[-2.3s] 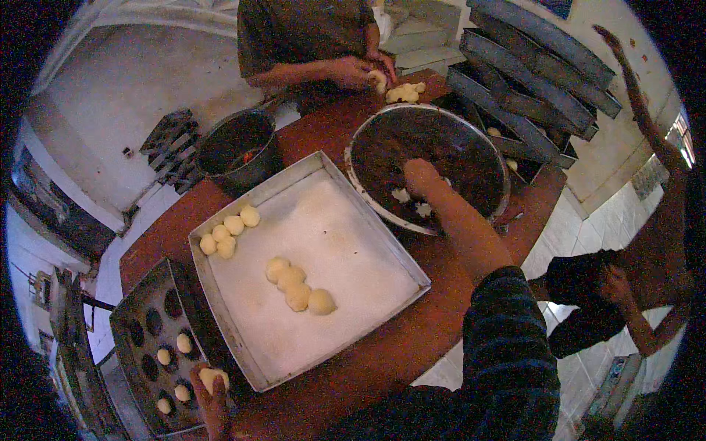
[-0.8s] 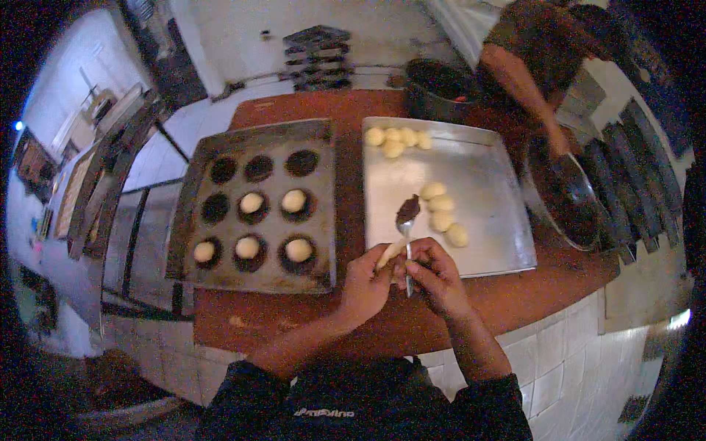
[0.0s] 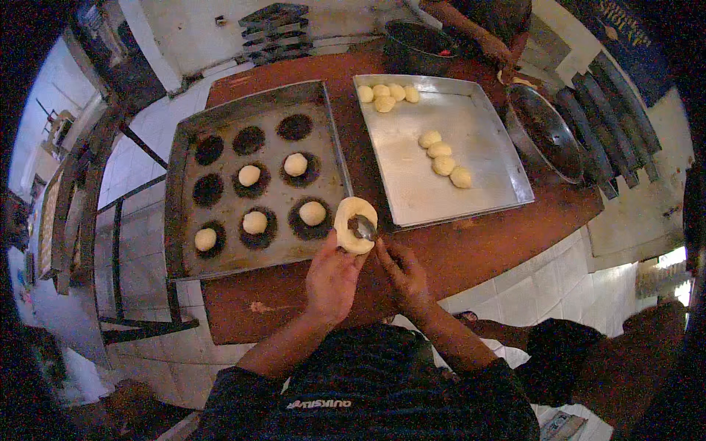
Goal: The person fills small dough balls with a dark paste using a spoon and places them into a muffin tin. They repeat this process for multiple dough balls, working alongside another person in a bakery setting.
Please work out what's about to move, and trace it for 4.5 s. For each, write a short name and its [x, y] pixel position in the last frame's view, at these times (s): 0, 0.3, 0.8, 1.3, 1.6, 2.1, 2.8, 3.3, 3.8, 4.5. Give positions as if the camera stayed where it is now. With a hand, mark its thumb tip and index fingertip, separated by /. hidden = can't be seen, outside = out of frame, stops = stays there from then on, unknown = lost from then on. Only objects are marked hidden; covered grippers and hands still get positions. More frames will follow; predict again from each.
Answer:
metal spoon: [370, 234] [387, 255] [413, 266] stops
pale dough ball: [354, 225] [354, 217] [418, 252] [400, 260] [407, 257] [401, 269] [368, 289] [281, 254] [239, 240] [224, 209]
left hand: [348, 253]/[348, 224] [339, 241]/[344, 210] [409, 280]/[402, 233] [390, 234]/[401, 240] [394, 239]/[403, 238] [383, 239]/[400, 250] [370, 241]/[388, 256] [336, 264]/[297, 209] [264, 230]/[252, 217] [204, 203]/[195, 193]
right hand: [384, 267]/[376, 242] [405, 281]/[402, 259] [420, 268]/[425, 230] [408, 274]/[410, 249] [409, 260]/[409, 241] [407, 257]/[404, 252] [382, 303]/[372, 288] [311, 243]/[312, 245] [238, 254]/[208, 222] [233, 153]/[235, 114]

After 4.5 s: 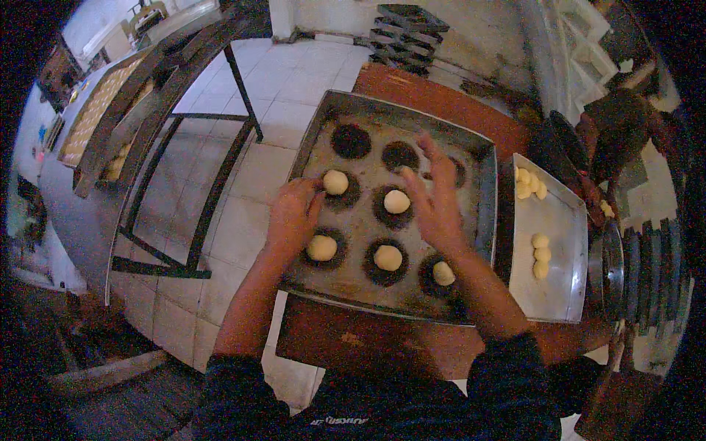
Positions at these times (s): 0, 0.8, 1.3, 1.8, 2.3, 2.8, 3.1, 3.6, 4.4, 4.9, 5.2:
metal spoon: [478, 340] [478, 340] [466, 325] [487, 336] [599, 268] hidden hidden hidden [519, 296] [473, 300] [473, 308]
pale dough ball: [357, 227] [333, 183] [323, 177] [342, 189] stops
pale dough ball: [541, 269] [541, 269] [541, 269] [541, 269] [520, 253] [460, 266] [459, 265] [400, 262] [497, 311] [462, 293] [493, 314]
left hand: [321, 198]/[312, 181] [341, 190]/[336, 164] [332, 179]/[326, 146] [517, 259]/[517, 249] [504, 264]/[515, 248] [454, 253]/[429, 238] [451, 265]/[428, 243] [388, 259]/[377, 248] [491, 301]/[489, 291] [452, 304]/[453, 282] [468, 313]/[480, 293]
right hand: [402, 178]/[422, 136] [511, 337]/[538, 317] [459, 346]/[481, 327] [488, 346]/[485, 336] [595, 276]/[596, 270] [561, 254]/[562, 254] [565, 256]/[565, 255] [559, 249]/[559, 245] [513, 311]/[512, 297] [470, 332]/[483, 310] [462, 343]/[475, 325]

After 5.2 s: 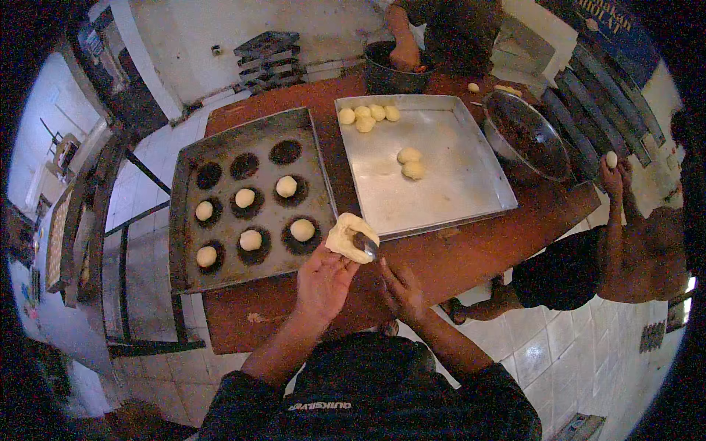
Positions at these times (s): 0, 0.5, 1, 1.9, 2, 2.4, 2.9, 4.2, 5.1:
metal spoon: [371, 249] hidden hidden hidden hidden hidden hidden [392, 262] [390, 257]
pale dough ball: [352, 238] [391, 254] [360, 268] [384, 266] [370, 266] [360, 277] [316, 256] [292, 155] [282, 146]
pale dough ball: [409, 157] [409, 157] [409, 157] [409, 157] [409, 157] [409, 157] [409, 157] hidden [278, 252]
left hand: [331, 250]/[342, 229] [381, 283]/[373, 237] [342, 235]/[362, 243] [371, 245]/[380, 251] [354, 238]/[381, 248] [352, 248]/[376, 263] [289, 233]/[326, 199] [291, 179]/[288, 149] [272, 231]/[289, 225]
right hand: [387, 287]/[381, 263] [399, 274]/[395, 231] [377, 289]/[360, 273] [383, 255]/[379, 245] [379, 268]/[381, 259] [375, 274]/[365, 255] [336, 257]/[335, 251] [364, 115]/[364, 105] [379, 268]/[377, 245]

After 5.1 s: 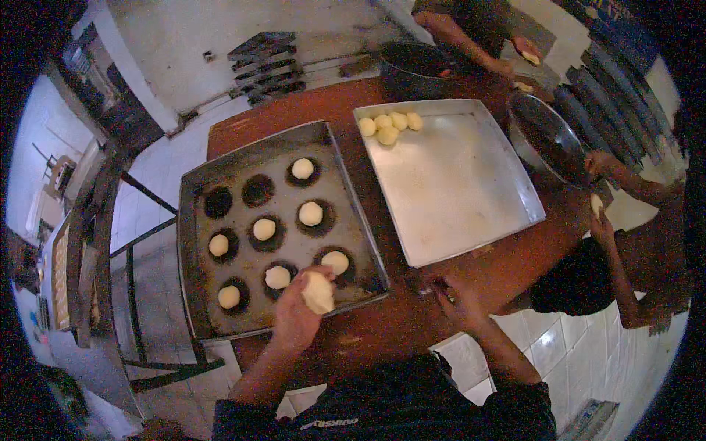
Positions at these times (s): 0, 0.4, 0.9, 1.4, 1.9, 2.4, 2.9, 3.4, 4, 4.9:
metal spoon: [432, 290] [424, 290] hidden hidden hidden [525, 174] [421, 282] [389, 278] [443, 291] [443, 291]
pale dough ball: [318, 292] [384, 284] [400, 270] [400, 278] [384, 284] [396, 258] [381, 290] [378, 280] [432, 301] [439, 313]
left hand: [314, 278]/[328, 266] [385, 283]/[388, 263] [383, 274]/[379, 260] [382, 283]/[375, 276] [368, 290]/[351, 273] [398, 261]/[379, 244] [376, 291]/[375, 289] [368, 301]/[367, 278] [421, 321]/[418, 283] [433, 303]/[432, 291]
right hand: [420, 299]/[417, 278] [429, 296]/[427, 287] [541, 148]/[542, 146] [512, 167]/[512, 164] [504, 170]/[506, 165] [534, 184]/[522, 178] [420, 291]/[411, 279] [403, 308]/[397, 288] [440, 314]/[445, 278] [438, 309]/[437, 296]

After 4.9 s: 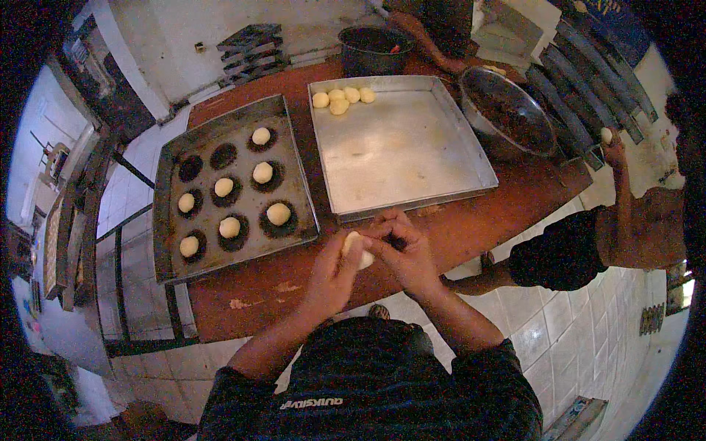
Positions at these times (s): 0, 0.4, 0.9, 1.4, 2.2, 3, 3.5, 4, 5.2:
metal spoon: [387, 248] [387, 248] [387, 248] [387, 248] [387, 248] [387, 248] [388, 258] [423, 176] hidden
pale dough ball: [357, 250] [357, 261] [343, 256] [274, 272] [233, 207] [239, 157] [219, 154] stops
pale dough ball: [339, 106] [339, 106] [339, 106] [339, 106] [339, 106] [339, 106] [339, 106] [331, 109] [364, 209]
left hand: [357, 244]/[362, 236] [359, 247]/[364, 249] [334, 237]/[353, 247] [234, 197]/[302, 188] [255, 208]/[247, 194] [247, 181]/[239, 151] [274, 138]/[271, 130] [331, 120]/[323, 106] [360, 223]/[360, 206]
right hand: [360, 249]/[358, 234] [359, 250]/[352, 238] [342, 241]/[335, 231] [293, 282]/[291, 271] [233, 226]/[208, 186] [320, 179]/[316, 162] [392, 266]/[394, 254] [418, 187]/[420, 175] [470, 144]/[471, 140]

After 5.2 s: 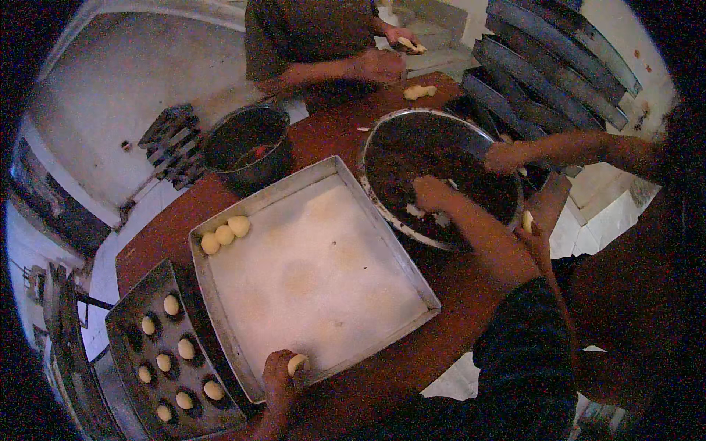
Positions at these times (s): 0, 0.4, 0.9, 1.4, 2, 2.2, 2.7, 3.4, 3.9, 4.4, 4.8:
metal spoon: hidden hidden [313, 382] [266, 440] [302, 417] [309, 438] stops
pale dough ball: [297, 364] [285, 345] [299, 363] [241, 409] [261, 406] [280, 426] outside outside outside outside outside
left hand: [301, 367]/[295, 352] [293, 348]/[284, 330] [305, 361]/[299, 345] [248, 410]/[251, 395] [253, 414]/[254, 388] [278, 436]/[273, 403] [292, 422]/[313, 415] [331, 409]/[342, 407] [337, 410]/[349, 397] [300, 432]/[323, 424] [202, 435]/[238, 416]
right hand: [421, 200]/[421, 194] [419, 204]/[418, 200] [333, 372]/[323, 354] [289, 431]/[284, 416] [341, 412]/[318, 404] [328, 422]/[312, 402] outside outside/[354, 434] outside/[353, 435] outside/[309, 440] outside

